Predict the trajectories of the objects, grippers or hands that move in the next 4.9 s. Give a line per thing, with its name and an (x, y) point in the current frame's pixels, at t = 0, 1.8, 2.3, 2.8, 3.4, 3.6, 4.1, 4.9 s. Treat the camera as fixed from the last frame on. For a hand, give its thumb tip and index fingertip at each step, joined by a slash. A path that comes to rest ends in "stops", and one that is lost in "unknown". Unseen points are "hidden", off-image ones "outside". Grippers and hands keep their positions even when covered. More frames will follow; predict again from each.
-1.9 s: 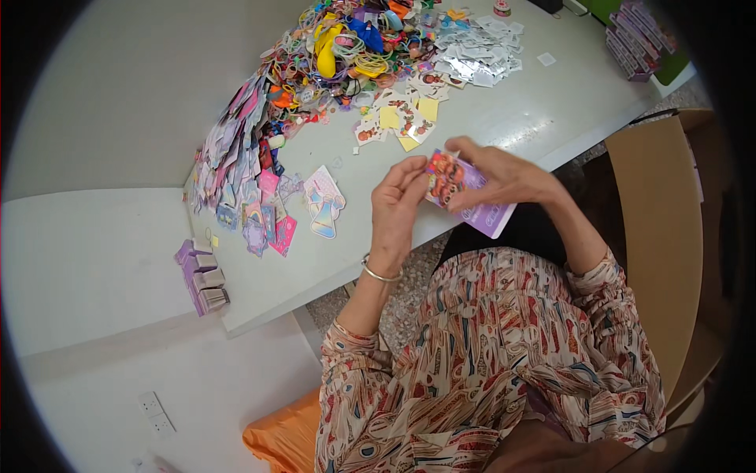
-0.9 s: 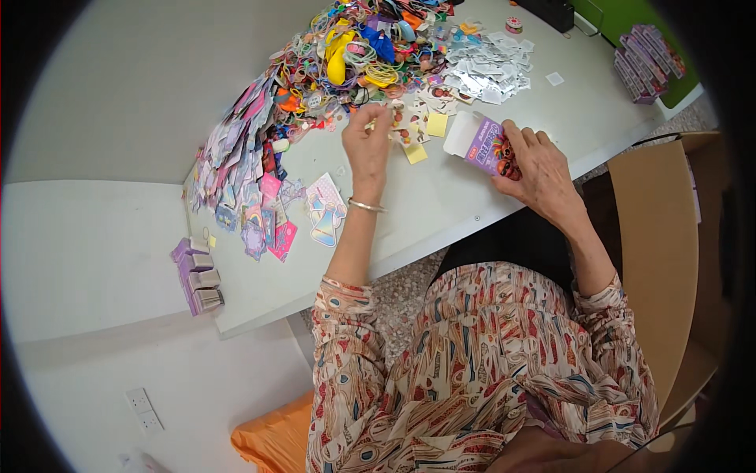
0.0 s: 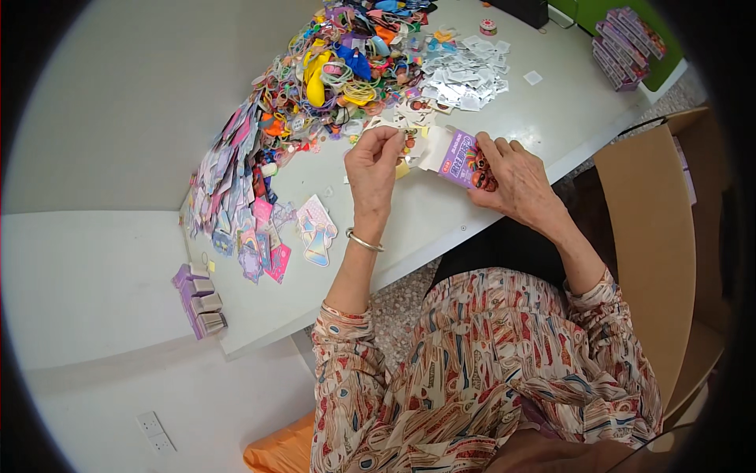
purple cartoon box: (468, 163) (581, 129) (500, 122) (493, 127) (507, 128) (496, 137) (491, 134) (462, 142)
small silver sachet: hidden hidden (474, 81) (467, 95) hidden hidden hidden hidden
left hand: (402, 136)/(404, 133) (478, 40)/(475, 33) (467, 80)/(462, 71) (455, 88)/(455, 83) (502, 113)/(493, 104) (492, 116)/(481, 110) (372, 44)/(359, 51) (387, 89)/(384, 89)
right hand: (479, 191)/(484, 136) (567, 142)/(602, 119) (501, 153)/(523, 105) (494, 158)/(515, 109) (502, 157)/(521, 111) (497, 165)/(514, 116) (488, 161)/(508, 118) (463, 168)/(483, 125)

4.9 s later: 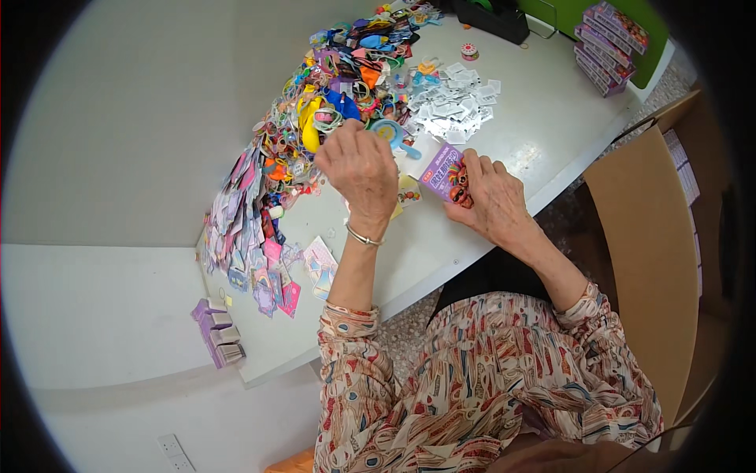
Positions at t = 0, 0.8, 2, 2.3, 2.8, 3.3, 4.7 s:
purple cartoon box: (450, 177) (466, 182) (433, 205) (433, 206) (449, 184) (458, 181) (437, 209)
blue toy pan: (390, 135) (403, 222) (400, 223) (400, 223) (400, 223) (393, 221) hidden
orange card packet: hidden hidden (304, 208) (366, 186) (431, 172) (441, 166) (419, 196)
left hand: (372, 136)/(369, 137) (390, 218)/(386, 217) (268, 218)/(271, 214) (334, 206)/(332, 202) (392, 224)/(391, 212) (423, 238)/(411, 226) (313, 190)/(312, 190)
right hand: (453, 203)/(469, 158) (453, 206)/(470, 152) (435, 228)/(443, 177) (434, 229)/(444, 177) (450, 210)/(464, 160) (458, 204)/(473, 155) (439, 230)/(451, 180)

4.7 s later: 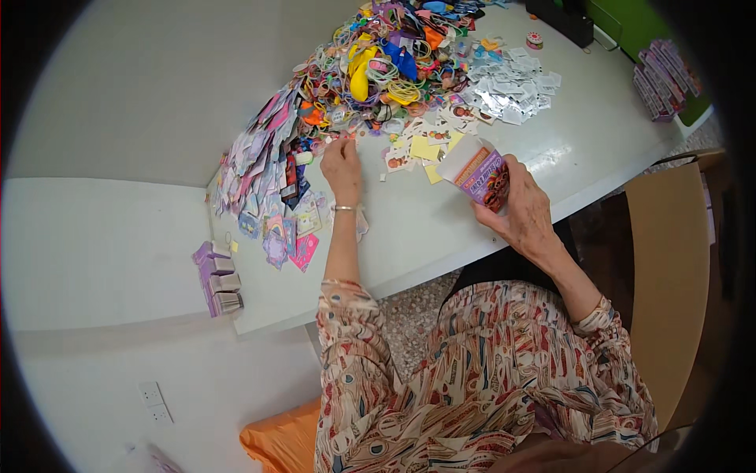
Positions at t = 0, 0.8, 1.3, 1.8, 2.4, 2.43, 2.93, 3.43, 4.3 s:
left hand: (353, 139)/(351, 139) (438, 157)/(440, 143) (473, 178)/(449, 152) (477, 187)/(464, 160) (482, 186)/(484, 165) (482, 182)/(482, 162) (476, 180)/(477, 160) (483, 196)/(491, 165) (477, 187)/(481, 166)
right hand: (484, 204)/(506, 157) (483, 203)/(503, 158) (483, 206)/(505, 138) (485, 204)/(495, 149) (485, 208)/(501, 144) (485, 207)/(501, 144) (483, 211)/(497, 154) (479, 211)/(503, 153) (487, 213)/(502, 161)

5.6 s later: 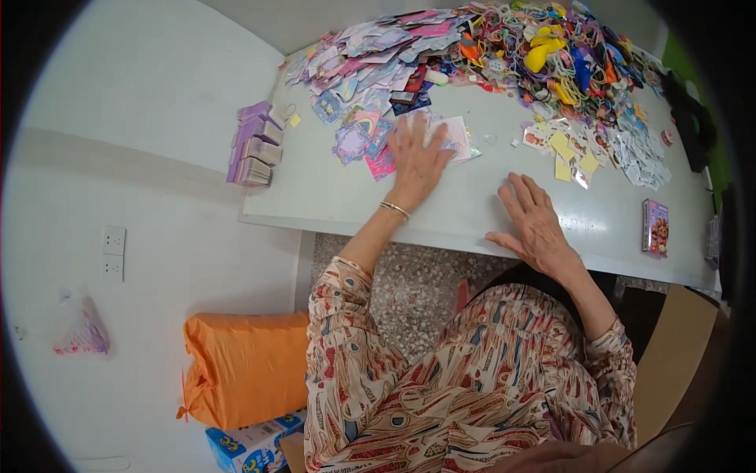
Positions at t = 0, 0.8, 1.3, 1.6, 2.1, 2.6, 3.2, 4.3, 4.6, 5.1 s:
stack of flat purple cartons: (249, 173) (249, 173) (249, 173) (249, 173) (244, 189) (372, 150) (531, 159) (546, 163) (538, 170) (557, 182)
blue cartoon card packet: (327, 108) (322, 109) (438, 80) (433, 121) stops
left hand: (450, 155)/(439, 124) (367, 70)/(343, 71) (446, 77)/(419, 64) (312, 92)/(275, 90) (244, 176)/(230, 183) (347, 187)/(331, 158) (506, 176)/(506, 154) (500, 155)/(500, 154) (518, 112)/(517, 116) (517, 137)/(518, 141)
right hand: (497, 236)/(505, 189) (447, 165)/(466, 126) (451, 160)/(469, 124) (453, 158)/(470, 122) (449, 157)/(465, 122) (445, 158)/(450, 154) (531, 157)/(534, 149) (545, 179)/(562, 156) (541, 197)/(554, 156) (560, 207)/(565, 163)

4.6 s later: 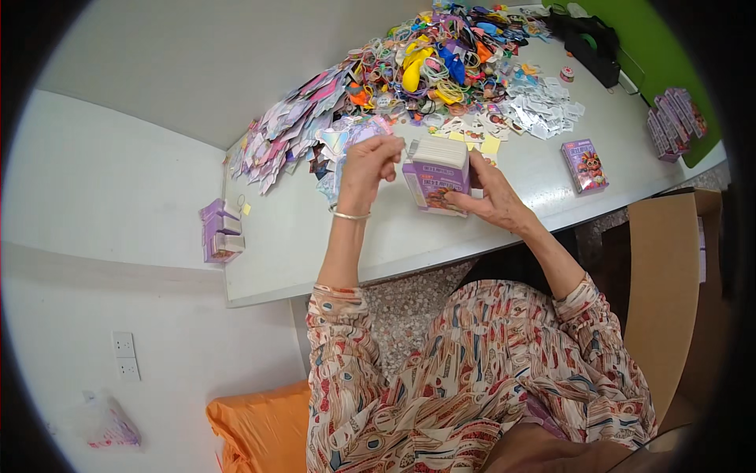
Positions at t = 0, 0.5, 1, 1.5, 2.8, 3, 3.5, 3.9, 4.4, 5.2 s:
stack of flat purple cartons: (438, 176) (459, 178) (460, 196) (468, 196) (492, 167) (497, 168) (488, 180) (491, 178) (500, 168) (474, 190)
left hand: (399, 138)/(402, 140) (416, 156)/(420, 159) (452, 148)/(452, 151) (448, 142)/(448, 150) (464, 219)/(471, 211) (464, 226)/(470, 220) (471, 251)/(477, 239) (464, 236)/(470, 224) (459, 222)/(463, 220) (437, 230)/(428, 209)
right hand: (450, 198)/(452, 157) (467, 198)/(462, 158) (475, 220)/(460, 173) (490, 216)/(470, 170) (511, 154)/(495, 150) (512, 154)/(497, 147) (496, 180)/(489, 149) (498, 176)/(496, 142) (510, 153)/(496, 155) (484, 175)/(473, 166)

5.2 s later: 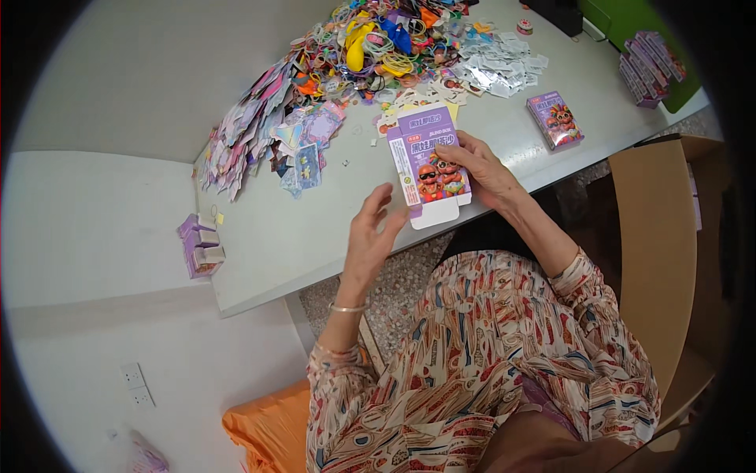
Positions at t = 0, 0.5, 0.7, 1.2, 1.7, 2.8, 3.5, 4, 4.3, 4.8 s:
stack of flat purple cartons: (429, 164) (429, 153) (437, 147) (423, 161) (394, 171) (352, 186) (364, 181) (361, 181) (366, 182) (381, 183)
left hand: (401, 211)/(390, 190) (403, 183)/(404, 179) (380, 219)/(379, 214) (416, 191)/(395, 156) (363, 191)/(378, 140) (354, 198)/(331, 172) (375, 197)/(319, 158) (375, 197)/(316, 171) (385, 198)/(327, 160) (392, 209)/(344, 171)
right hand: (440, 146)/(429, 138) (439, 146)/(440, 123) (446, 137)/(445, 120) (438, 157)/(434, 130) (404, 202)/(404, 137) (396, 182)/(401, 175) (394, 188)/(392, 182) (383, 194)/(390, 166) (382, 198)/(390, 166) (411, 200)/(420, 153)

